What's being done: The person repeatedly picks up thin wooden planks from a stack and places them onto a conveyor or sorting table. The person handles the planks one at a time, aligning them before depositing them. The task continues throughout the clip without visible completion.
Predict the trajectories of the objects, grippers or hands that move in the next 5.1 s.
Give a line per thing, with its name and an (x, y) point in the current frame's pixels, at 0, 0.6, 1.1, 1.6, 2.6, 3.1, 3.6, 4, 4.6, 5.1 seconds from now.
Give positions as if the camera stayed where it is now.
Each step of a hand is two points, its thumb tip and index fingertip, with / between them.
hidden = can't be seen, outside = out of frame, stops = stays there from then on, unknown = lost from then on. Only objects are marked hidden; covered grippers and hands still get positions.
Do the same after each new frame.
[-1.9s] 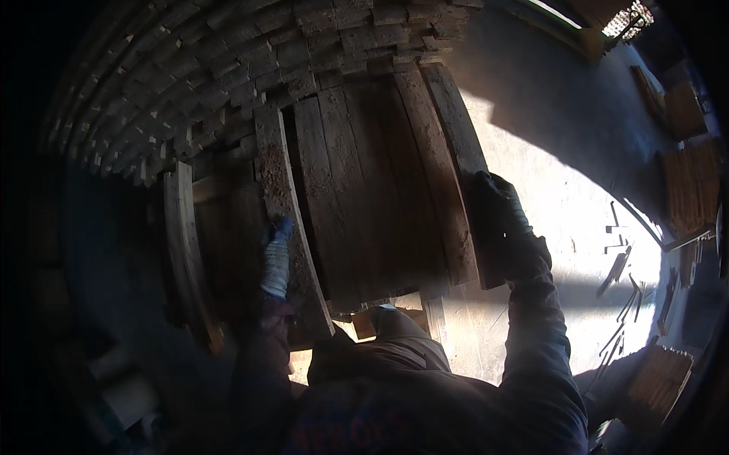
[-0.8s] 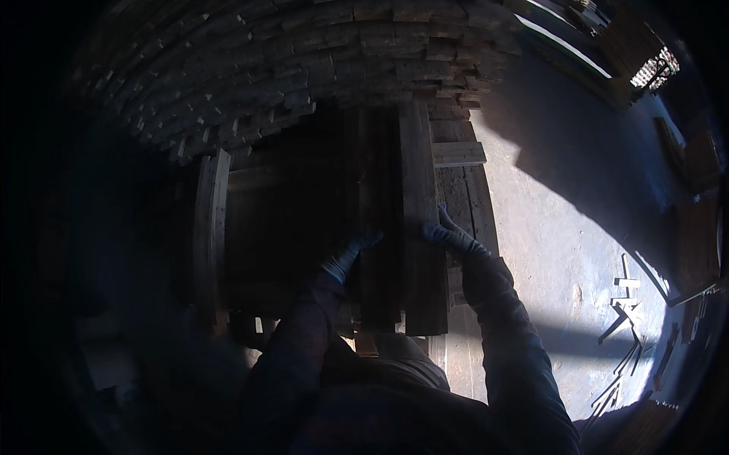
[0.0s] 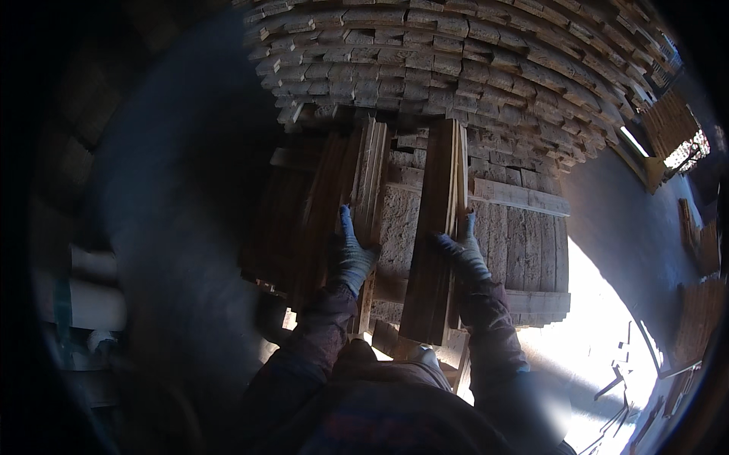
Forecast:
large bundle of wooden planks: (439, 227) (408, 240) (347, 232) (324, 217) (324, 211) (340, 227) (338, 232) (370, 243) outside outside
small bunch of wooden planks: (364, 216) (331, 226) hidden hidden hidden hidden hidden hidden hidden hidden
thin wooden spacer slat: (518, 197) (518, 197) (518, 197) (518, 197) (512, 232) hidden hidden hidden hidden hidden
thin wooden spacer slat: (530, 305) (530, 305) (530, 305) (500, 307) (524, 239) hidden hidden hidden hidden hidden
left hand: (377, 248)/(344, 206) (317, 227)/(314, 216) (293, 223)/(302, 227) (350, 232)/(336, 189) (370, 235)/(358, 197) (291, 206)/(267, 182) (280, 224)/(289, 227) (290, 215)/(303, 218) outside unknown
right hand: (434, 236)/(464, 209) (421, 246)/(430, 235) (382, 230)/(381, 230) (471, 317)/(471, 268) (528, 248)/(537, 212) (395, 202)/(404, 200) (374, 227)/(388, 217) (406, 271)/(439, 252) unknown

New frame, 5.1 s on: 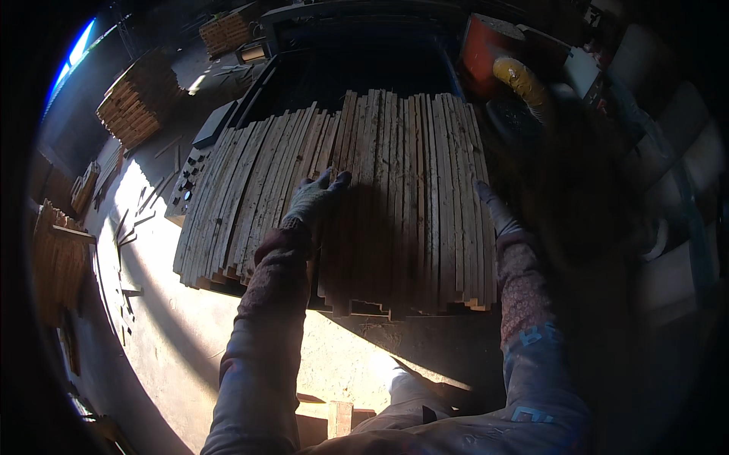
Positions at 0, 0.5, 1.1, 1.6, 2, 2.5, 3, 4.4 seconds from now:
large bundle of wooden planks: (404, 202) (377, 192) (379, 196) (382, 200) (382, 200) (382, 200) (382, 200) hidden
single thin wooden plank: hidden hidden outside outside outside (443, 167) (460, 202) hidden
left hand: (345, 186)/(331, 172) (259, 352)/(225, 339) outside outside outside (338, 338)/(315, 304) (243, 371)/(240, 360) (343, 449)/(348, 450)
right hand: (471, 195)/(470, 195) (448, 199)/(466, 180) outside outside outside (436, 275)/(457, 221) (482, 216)/(502, 211) (195, 386)/(198, 382)

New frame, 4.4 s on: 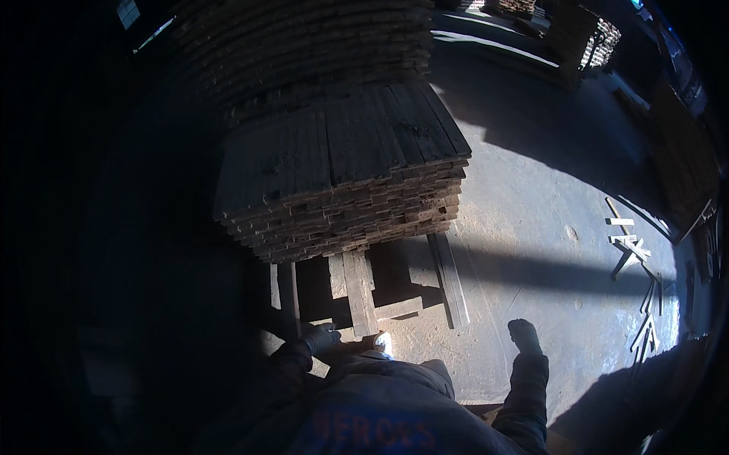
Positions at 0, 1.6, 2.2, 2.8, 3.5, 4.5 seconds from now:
large bundle of wooden planks: hidden (247, 204) (338, 124) (385, 119) (394, 122) (446, 110)
small bunch of wooden planks: hidden (231, 136) (231, 136) (237, 161) (235, 134) (285, 131)
left hand: (342, 330)/(340, 324) (274, 256)/(283, 269) (319, 161)/(314, 163) (241, 173)/(235, 178) (241, 162)/(246, 167) (285, 174)/(259, 157)
right hand: (517, 328)/(515, 332) (267, 211)/(265, 212) (331, 118)/(334, 116) (384, 128)/(399, 116) (391, 131)/(405, 119) (445, 105)/(446, 110)

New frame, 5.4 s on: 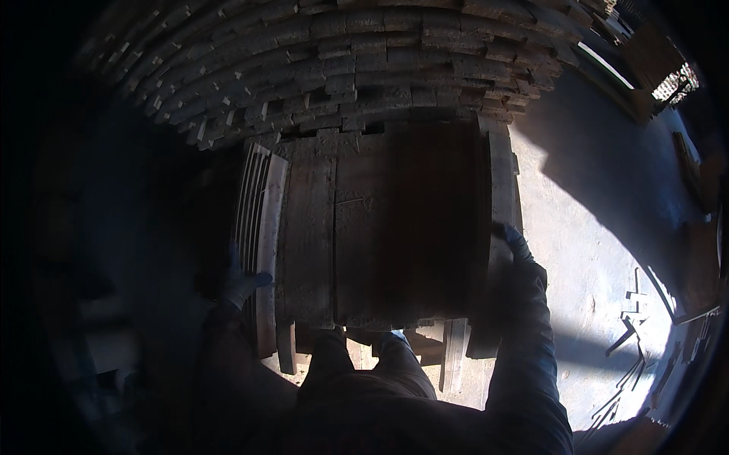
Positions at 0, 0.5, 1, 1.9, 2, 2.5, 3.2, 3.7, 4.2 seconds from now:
large bundle of wooden planks: (497, 233) (468, 249) (452, 247) (446, 249) stops
small bunch of wooden planks: (260, 245) (357, 257) (360, 259) hidden hidden hidden hidden hidden hidden
small bunch of wooden planks: hidden hidden hidden (303, 218) (308, 215) (302, 217) (281, 225) (249, 230) (275, 224)
single thin wooden plank: hidden hidden hidden hidden hidden hidden (339, 220) (372, 217) (277, 222)
left hand: (269, 277)/(233, 242) (397, 273)/(345, 226) (399, 295)/(373, 252) (312, 316)/(320, 280) (311, 311)/(316, 273) (286, 289)/(291, 266) (250, 283)/(259, 283) (239, 296)/(241, 289) (270, 308)/(269, 287)
right hand: (504, 233)/(489, 226) (456, 251)/(500, 226) (424, 274)/(468, 246) (324, 306)/(322, 274) (326, 309)/(321, 271) (316, 318)/(296, 283) (327, 259)/(338, 228) (366, 228)/(378, 225) (257, 265)/(290, 240)

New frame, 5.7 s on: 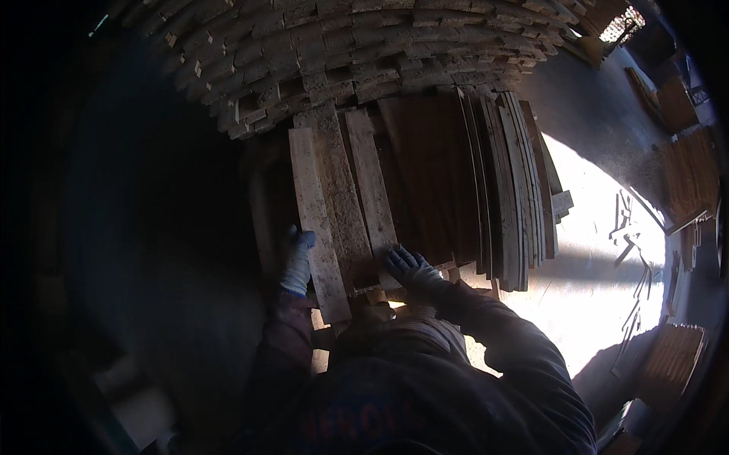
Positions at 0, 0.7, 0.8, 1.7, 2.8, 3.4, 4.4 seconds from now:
small bunch of wooden planks: (318, 225) (371, 205) (393, 199) (475, 178) hidden hidden hidden
pair of thin wooden planks: hidden hidden hidden (428, 175) (415, 189) hidden hidden
small bunch of wooden planks: hidden hidden hidden (322, 197) (322, 197) (298, 214) (318, 222)
left hand: (309, 233)/(298, 225) (358, 222)/(350, 212) (364, 215)/(361, 207) (420, 191)/(423, 193) (386, 238)/(376, 221) (299, 227)/(300, 224) (324, 238)/(309, 235)
right hand: (399, 284)/(387, 250) (363, 237)/(383, 222) (386, 231)/(401, 213) (451, 240)/(443, 210) (418, 226)/(423, 215) (620, 192)/(616, 183) (380, 233)/(392, 214)

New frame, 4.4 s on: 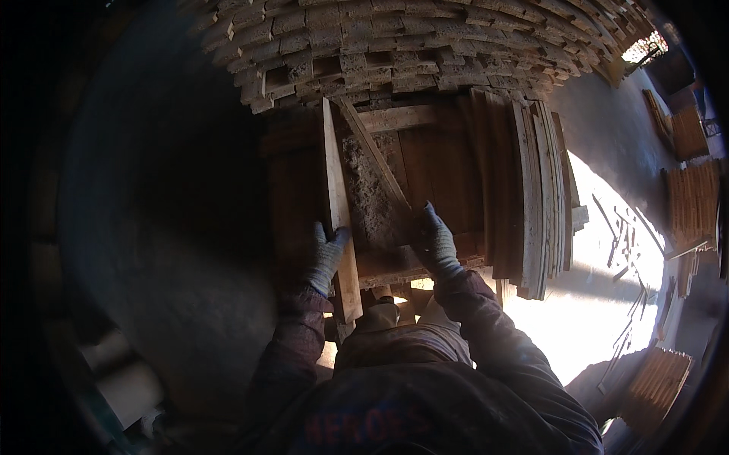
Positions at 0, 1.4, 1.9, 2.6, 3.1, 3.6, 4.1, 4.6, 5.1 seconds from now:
large bundle of wooden planks: (533, 196) (533, 196) (533, 196) (528, 202) (514, 205) (509, 207) (398, 201) stops
small bunch of wooden planks: (339, 210) (367, 191) (348, 206) (371, 197) (372, 196) (372, 196) (355, 203) (346, 205) (358, 198)
single thin wooden plank: (387, 182) (512, 167) (432, 188) hidden hidden hidden hidden hidden hidden
left hand: (345, 228)/(327, 224) (385, 228)/(349, 212) (352, 234)/(333, 218) (395, 239)/(344, 208) (536, 218)/(508, 216) (521, 234)/(496, 221) (398, 224)/(362, 186) (367, 225)/(324, 208) (389, 224)/(347, 197)
right hand: (407, 229)/(420, 210) (498, 197)/(514, 168) (439, 201)/(433, 185) (548, 181)/(559, 175) (564, 218)/(575, 209) (546, 214)/(546, 206) (446, 210)/(458, 193) (438, 209)/(444, 201) (512, 190)/(509, 186)

